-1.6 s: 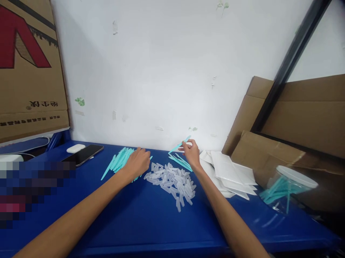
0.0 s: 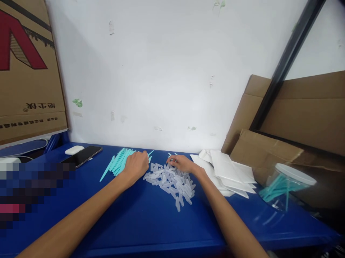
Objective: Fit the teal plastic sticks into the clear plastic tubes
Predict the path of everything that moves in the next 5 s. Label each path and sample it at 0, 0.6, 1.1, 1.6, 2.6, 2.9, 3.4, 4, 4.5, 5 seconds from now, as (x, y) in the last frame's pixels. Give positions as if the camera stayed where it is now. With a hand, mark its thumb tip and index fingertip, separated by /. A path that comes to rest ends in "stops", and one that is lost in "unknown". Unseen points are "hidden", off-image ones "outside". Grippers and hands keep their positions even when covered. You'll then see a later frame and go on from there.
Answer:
teal plastic stick: (148, 156) (151, 156) (158, 159) (159, 158) (155, 159) (155, 157) (150, 150) (160, 159) (176, 157) hidden
clear plastic tube: (169, 165) (170, 165) (171, 155) (171, 154) (163, 156) (162, 154) (153, 142) (155, 147) hidden hidden
left hand: (147, 157)/(144, 160) (148, 156)/(148, 160) (154, 159)/(154, 164) (155, 159)/(156, 162) (161, 158)/(159, 158) (159, 156)/(159, 156) (156, 145)/(154, 144) (158, 148)/(154, 149) (147, 164)/(144, 164) (145, 160)/(144, 162)
right hand: (170, 162)/(167, 163) (170, 165)/(171, 165) (168, 155)/(169, 156) (170, 152)/(169, 154) (162, 156)/(160, 159) (168, 146)/(161, 151) (161, 153)/(155, 159) (156, 160)/(154, 164) (177, 160)/(179, 159) (169, 169)/(171, 166)

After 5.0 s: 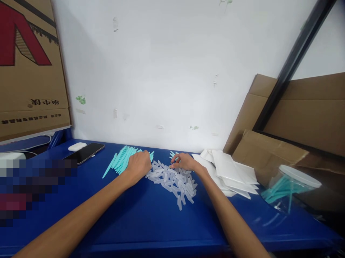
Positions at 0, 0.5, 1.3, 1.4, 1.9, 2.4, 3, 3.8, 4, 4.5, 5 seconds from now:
teal plastic stick: (149, 157) (154, 154) (161, 156) (161, 156) (161, 156) (160, 154) (161, 152) (178, 151) (177, 154) hidden hidden
clear plastic tube: (172, 166) (173, 152) (173, 151) (173, 151) (169, 153) (166, 152) (168, 149) (178, 141) (172, 150) hidden hidden
clear plastic tube: hidden hidden hidden hidden hidden hidden hidden hidden hidden (172, 167) (174, 149)
left hand: (147, 158)/(145, 160) (150, 157)/(151, 157) (155, 159)/(158, 159) (156, 158)/(159, 158) (158, 155)/(160, 157) (161, 156)/(165, 151) (161, 153)/(165, 149) (148, 163)/(145, 163) (147, 163)/(145, 164) (148, 156)/(147, 159) (153, 155)/(154, 155)
right hand: (170, 168)/(172, 165) (172, 156)/(173, 157) (172, 147)/(176, 151) (172, 147)/(175, 151) (169, 150)/(170, 153) (167, 152)/(168, 154) (166, 150)/(163, 154) (178, 144)/(176, 142) (173, 154)/(172, 152) (171, 169)/(173, 166) (176, 152)/(172, 150)

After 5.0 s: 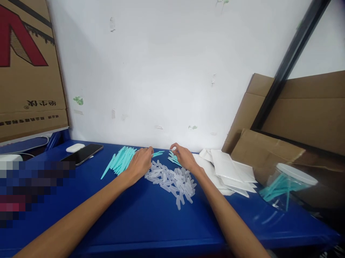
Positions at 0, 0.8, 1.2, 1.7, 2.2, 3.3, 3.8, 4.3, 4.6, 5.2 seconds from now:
teal plastic stick: (154, 154) (160, 153) (160, 154) (161, 155) (162, 157) (164, 154) (177, 154) hidden hidden hidden
clear plastic tube: hidden hidden hidden hidden hidden hidden hidden (179, 170) (172, 154) (171, 150)
left hand: (151, 155)/(153, 155) (155, 154)/(157, 155) (156, 154)/(157, 156) (156, 155)/(158, 157) (158, 157)/(159, 160) (157, 156)/(156, 154) (153, 155)/(152, 157) (152, 157)/(153, 159) (158, 156)/(158, 156) (159, 155)/(160, 154)
right hand: (174, 151)/(171, 150) (173, 153)/(173, 154) (172, 154)/(172, 154) (172, 155)/(171, 155) (170, 157)/(169, 159) (173, 156)/(173, 155) (178, 158)/(180, 157) (178, 172)/(180, 171) (176, 154)/(177, 154) (174, 150)/(174, 150)

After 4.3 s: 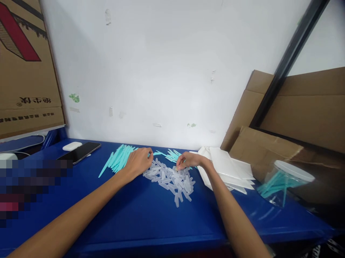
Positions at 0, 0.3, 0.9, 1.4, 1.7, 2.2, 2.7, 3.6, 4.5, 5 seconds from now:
teal plastic stick: (153, 154) (156, 153) (158, 152) (158, 151) (159, 152) (158, 150) (179, 144) hidden hidden hidden
clear plastic tube: (177, 168) (171, 152) (170, 148) (170, 148) (167, 149) (166, 147) (182, 133) hidden hidden hidden
clear plastic tube: hidden hidden hidden hidden hidden hidden hidden (176, 169) (170, 147) (167, 147)
left hand: (151, 155)/(152, 157) (156, 154)/(156, 154) (157, 153)/(158, 152) (158, 152)/(159, 152) (159, 153)/(161, 152) (160, 151)/(161, 150) (150, 151)/(151, 153) unknown
right hand: (177, 170)/(178, 168) (174, 151)/(176, 152) (173, 148)/(172, 148) (173, 147)/(172, 147) (169, 151)/(169, 150) (167, 148)/(165, 147) (180, 136)/(178, 137) (173, 171)/(176, 168) (171, 143)/(169, 144) (169, 145)/(168, 146)

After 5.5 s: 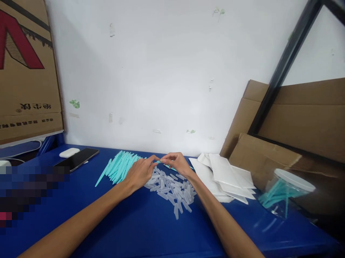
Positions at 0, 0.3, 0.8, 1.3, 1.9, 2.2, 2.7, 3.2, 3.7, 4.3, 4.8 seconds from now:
teal plastic stick: (156, 162) (158, 158) (175, 153) hidden hidden hidden hidden hidden hidden hidden hidden
clear plastic tube: (163, 161) (164, 158) (184, 150) hidden hidden hidden hidden hidden hidden hidden hidden
teal plastic stick: hidden hidden hidden (147, 163) (146, 164) (145, 161) (149, 161) (155, 160) (156, 161) (158, 161) (173, 155)
clear plastic tube: hidden hidden hidden hidden (177, 175) (176, 160) (171, 158) (169, 157) (168, 160) (166, 163) (181, 155)
left hand: (156, 163)/(159, 159) (157, 160)/(159, 159) (144, 162)/(142, 166) (143, 169)/(143, 169) (144, 171)/(144, 169) (142, 171)/(144, 170) (143, 165)/(144, 166) (146, 161)/(149, 163) (146, 163)/(150, 163) (153, 158)/(152, 161) (146, 165)/(146, 155)
right hand: (162, 160)/(161, 161) (162, 158)/(160, 158) (185, 148)/(184, 149) (183, 164)/(186, 165) (176, 178)/(176, 176) (173, 164)/(173, 163) (170, 160)/(169, 160) (170, 159)/(169, 159) (169, 160)/(168, 161) (163, 163)/(163, 165) (181, 153)/(181, 156)

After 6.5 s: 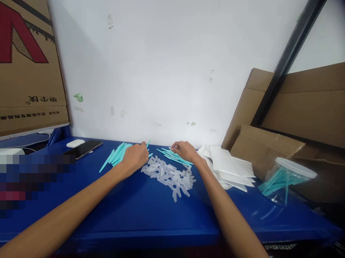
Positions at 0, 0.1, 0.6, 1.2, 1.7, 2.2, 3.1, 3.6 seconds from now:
teal plastic stick: (147, 146) (149, 145) (156, 147) (158, 149) (158, 150) (161, 146) hidden hidden
clear plastic tube: (172, 148) (171, 148) (168, 147) (166, 149) (165, 150) (169, 144) hidden hidden
left hand: (146, 150)/(143, 151) (148, 149)/(146, 150) (155, 148)/(155, 148) (157, 149)/(158, 152) (158, 150)/(159, 152) (158, 148)/(160, 145) (143, 159)/(143, 160) (141, 158)/(143, 160)
right hand: (172, 149)/(172, 150) (170, 149)/(170, 150) (169, 146)/(168, 147) (165, 149)/(162, 150) (164, 150)/(162, 151) (170, 142)/(168, 144) (185, 138)/(183, 133) (181, 156)/(182, 155)

